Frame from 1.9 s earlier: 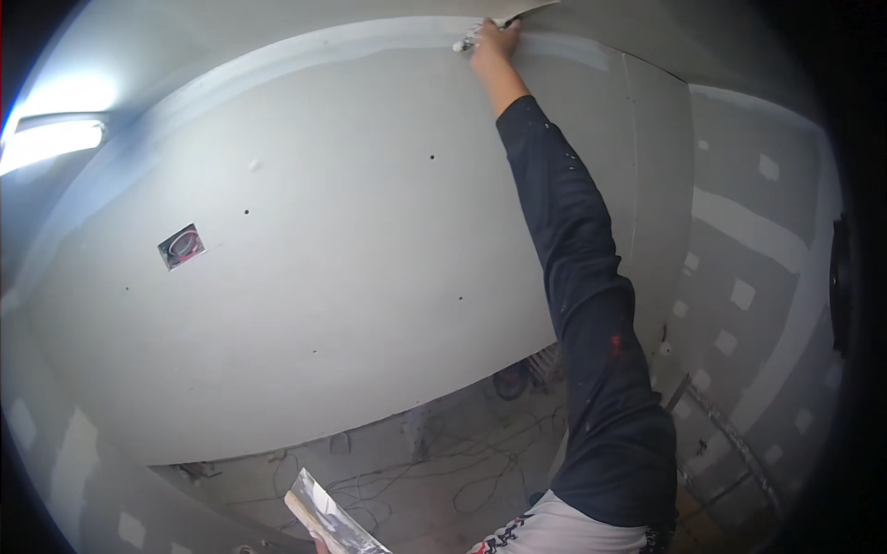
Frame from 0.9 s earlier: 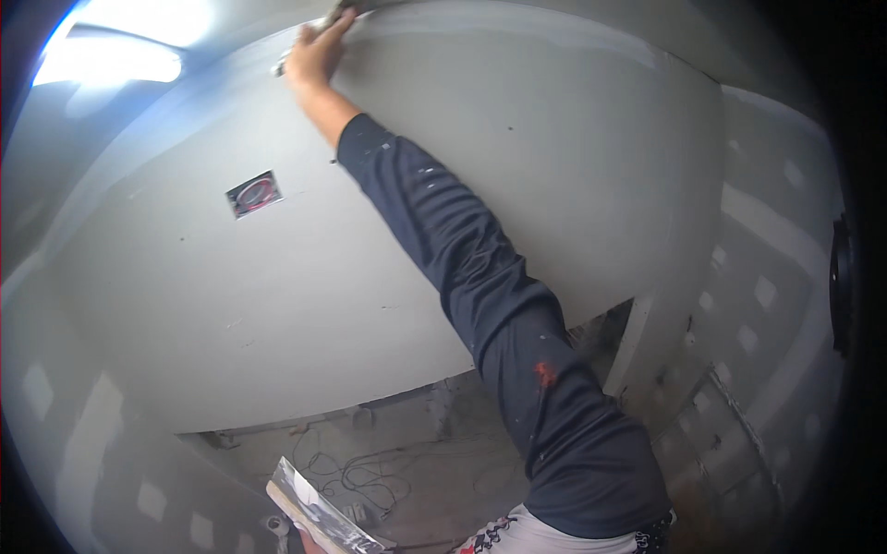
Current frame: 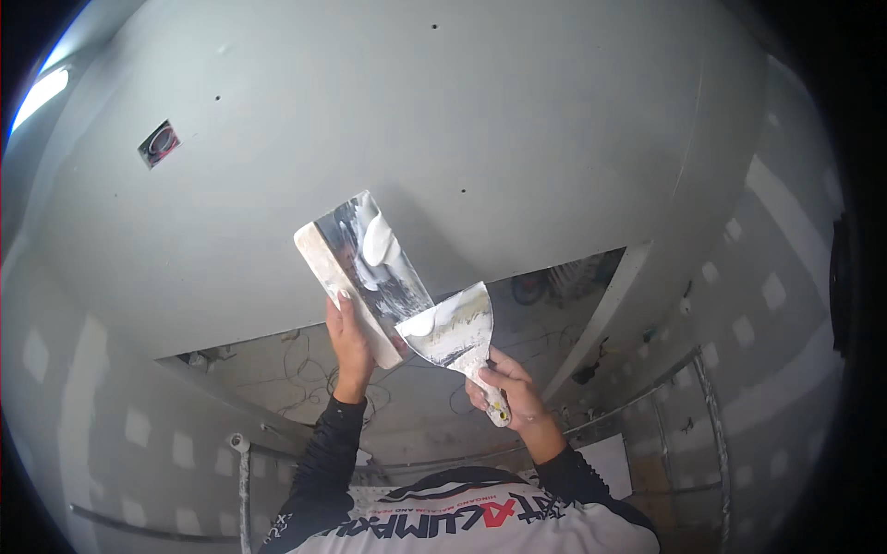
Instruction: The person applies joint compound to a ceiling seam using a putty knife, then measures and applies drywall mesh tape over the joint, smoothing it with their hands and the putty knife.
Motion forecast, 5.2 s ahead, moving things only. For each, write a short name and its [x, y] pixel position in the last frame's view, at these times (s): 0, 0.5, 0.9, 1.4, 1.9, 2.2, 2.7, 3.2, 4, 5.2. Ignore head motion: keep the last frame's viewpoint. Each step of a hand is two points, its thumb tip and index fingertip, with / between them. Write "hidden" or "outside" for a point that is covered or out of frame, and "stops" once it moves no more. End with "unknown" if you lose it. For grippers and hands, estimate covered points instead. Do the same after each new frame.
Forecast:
putty knife with white handle: [460, 343] [456, 322] [389, 368] [483, 360] [444, 339] [572, 185] hidden hidden hidden hidden
wide steel skimming blade with wooden grip: [364, 278] [393, 355] [356, 351] [374, 271] [370, 292] [357, 310] [295, 368] [284, 380] [254, 405] [194, 422]
left hand: [341, 290]/[350, 272] [368, 354]/[380, 340] [334, 333]/[363, 330] [340, 275]/[354, 257] [346, 305]/[354, 281] [329, 316]/[339, 305] [287, 388]/[286, 377] [280, 402]/[282, 392] [247, 426]/[250, 416] [175, 433]/[182, 419]
right hand: [482, 366]/[465, 347] [460, 363]/[452, 337] [435, 388]/[397, 370] [490, 389]/[486, 362] [455, 370]/[445, 344] [571, 214]/[566, 180] unknown

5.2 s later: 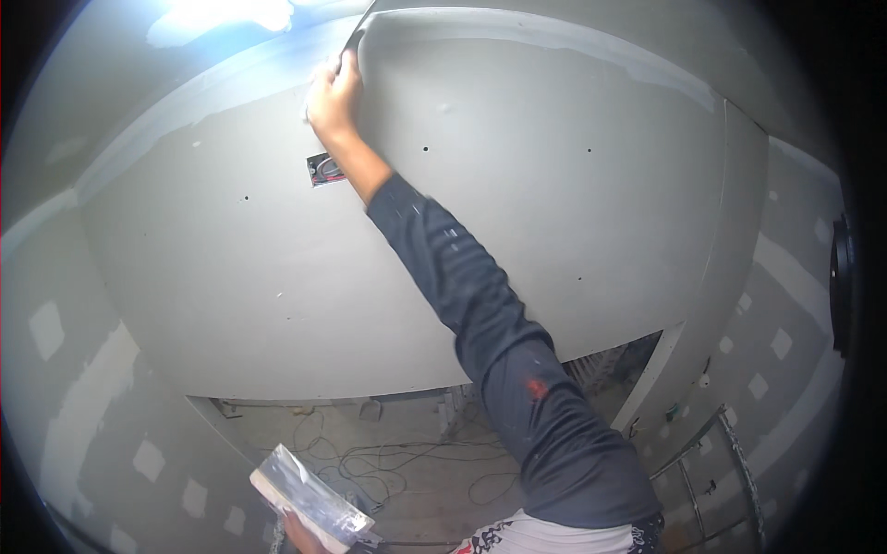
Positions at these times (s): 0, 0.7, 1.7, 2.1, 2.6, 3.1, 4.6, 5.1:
putty knife with white handle: [349, 48] [312, 436] [280, 406] [717, 69] [706, 36] outside [98, 148] [128, 435]
wide steel skimming blade with wooden grip: [310, 500] [272, 466] [244, 427] [254, 469] [242, 494] [236, 497] [182, 499] [179, 479]
left hand: [283, 509]/[289, 495] [248, 461]/[267, 447] [219, 437]/[228, 420] [237, 470]/[240, 458] [232, 510]/[236, 501] [223, 519]/[224, 507] [172, 505]/[180, 501] [164, 469]/[177, 461]
right hand: [324, 65]/[347, 44] [363, 436]/[309, 430] [304, 448]/[296, 416] [688, 61]/[699, 48] [685, 28]/[692, 23] outside [96, 144]/[103, 117] [160, 443]/[130, 429]

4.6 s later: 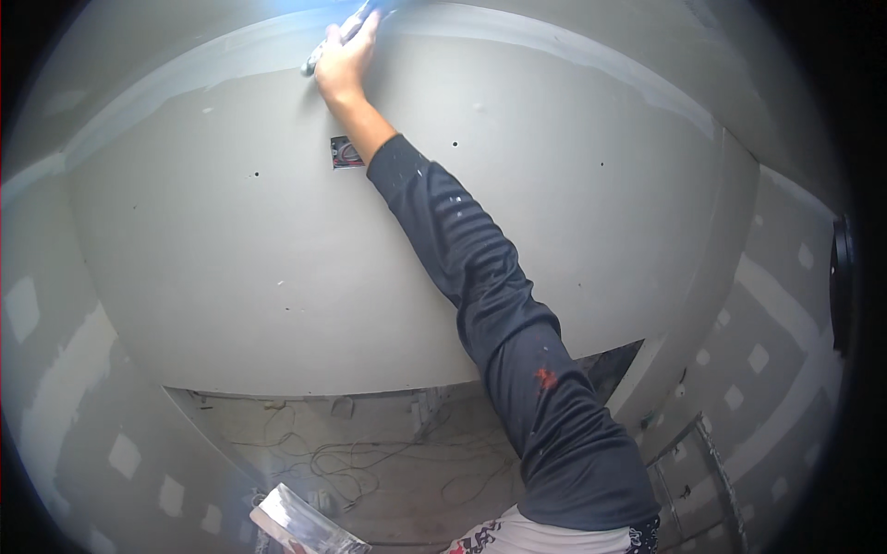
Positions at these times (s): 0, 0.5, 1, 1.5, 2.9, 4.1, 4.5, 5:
putty knife with white handle: [351, 28] [304, 449] [445, 466] outside outside outside outside outside
wide steel skimming blade with wooden grip: [305, 525] [325, 495] [362, 482] [436, 516] [516, 541] outside outside outside
left hand: [299, 539]/[295, 530] [299, 490]/[310, 473] [348, 498]/[354, 488] [416, 509]/[433, 511] [505, 534]/[507, 537] outside outside outside
right hand: [354, 20]/[394, 1] [368, 438]/[319, 435] [475, 480]/[445, 464] outside outside outside outside outside

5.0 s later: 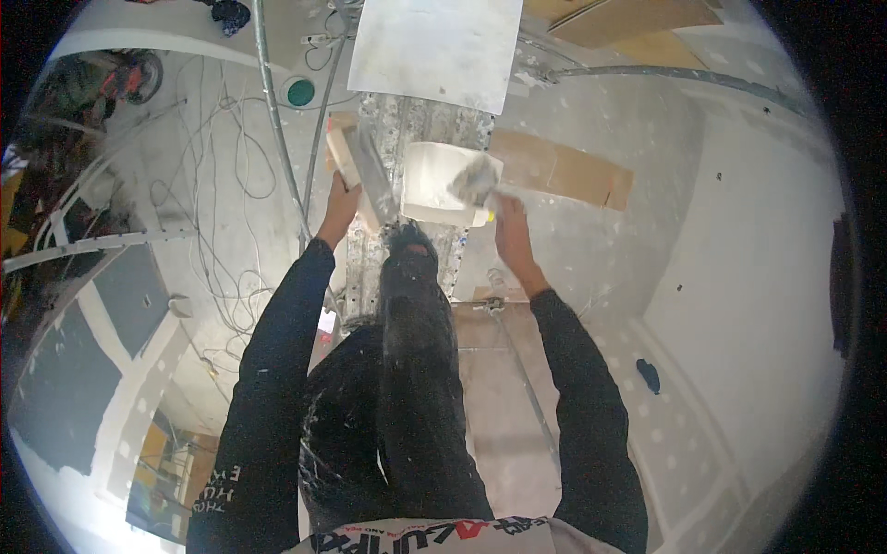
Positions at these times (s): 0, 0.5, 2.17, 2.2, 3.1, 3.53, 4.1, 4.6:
putty knife with white handle: [478, 186] [463, 89] [478, 88] stops
wide steel skimming blade with wooden grip: [363, 172] [405, 108] [449, 80] stops
roll of white drywall mesh tape: hidden hidden hidden hidden outside outside [313, 545] outside
left hand: [359, 179]/[346, 164] [388, 107]/[379, 93] [354, 466]/[351, 455] [359, 464]/[357, 454] [451, 513]/[459, 504] [339, 539]/[345, 539] [308, 529]/[316, 540] outside
right hand: [503, 216]/[495, 188] [471, 113]/[479, 94] [464, 282]/[460, 270] [470, 273]/[464, 262] [415, 235]/[417, 232] [439, 250]/[441, 245] [460, 279]/[460, 270] [458, 309]/[432, 303]

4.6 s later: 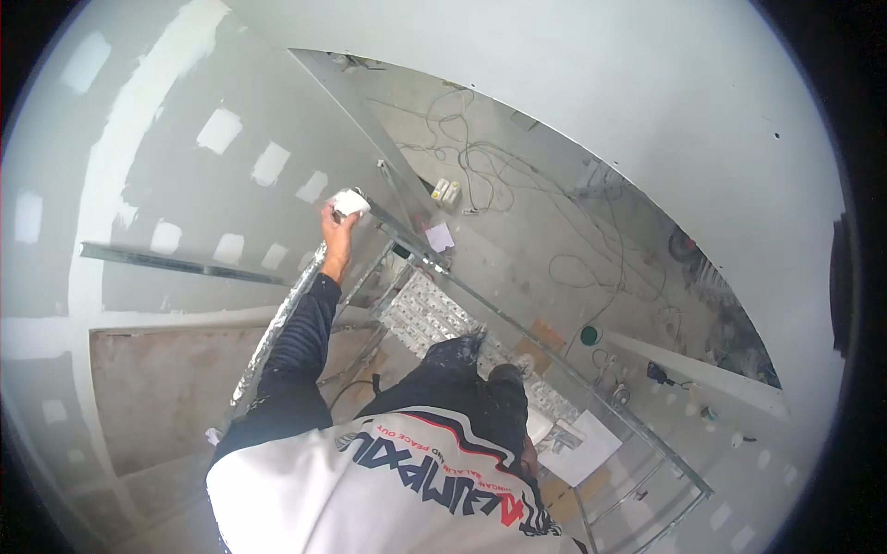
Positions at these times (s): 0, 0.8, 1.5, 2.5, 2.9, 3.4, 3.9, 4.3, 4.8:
roll of white drywall mesh tape: [348, 204] [497, 300] [556, 350] [565, 346] [567, 347] [567, 343] [568, 340] [567, 337] [581, 342]
yellow and black utility knife: hidden [604, 376] [578, 359] [592, 350] [594, 348] [592, 341] [597, 331] [596, 330] [610, 334]
left hand: [355, 210]/[337, 194] [486, 311]/[477, 250] [550, 336]/[559, 303] [555, 308]/[556, 301] [559, 307]/[558, 298] [554, 298]/[556, 290] [555, 290]/[555, 281] [545, 272]/[545, 264] [507, 233]/[506, 223]
right hand: [516, 436]/[518, 424] [606, 371]/[607, 364] [561, 364]/[569, 344] [570, 349]/[571, 338] [572, 346]/[571, 340] [572, 336]/[571, 331] [577, 324]/[576, 325] [574, 329]/[577, 328] [589, 337]/[593, 331]

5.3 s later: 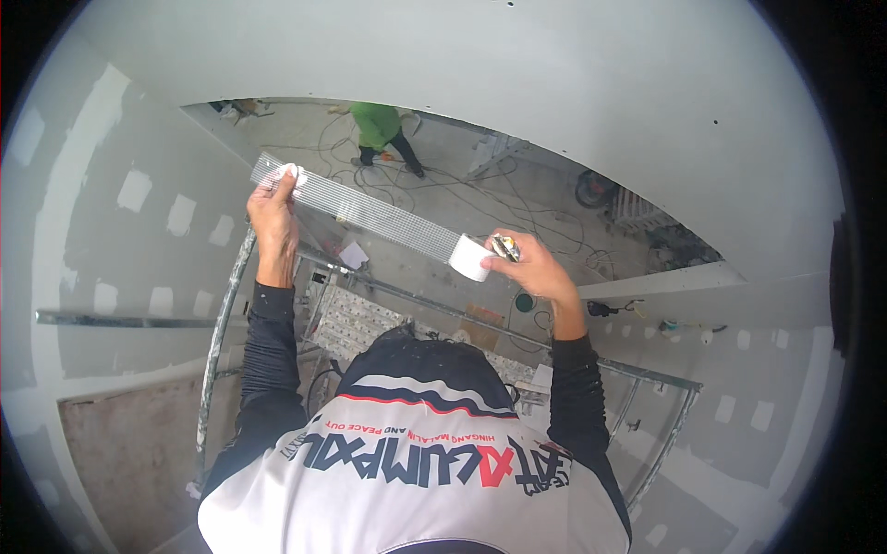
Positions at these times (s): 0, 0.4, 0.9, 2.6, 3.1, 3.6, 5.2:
roll of white drywall mesh tape: [471, 258] [546, 242] hidden hidden hidden hidden hidden
yellow and black utility knife: [504, 248] [580, 235] hidden hidden hidden hidden hidden
left hand: [288, 168]/[288, 161] [180, 142]/[181, 134] unknown
right hand: [484, 258]/[493, 246] [564, 259]/[573, 228] unknown

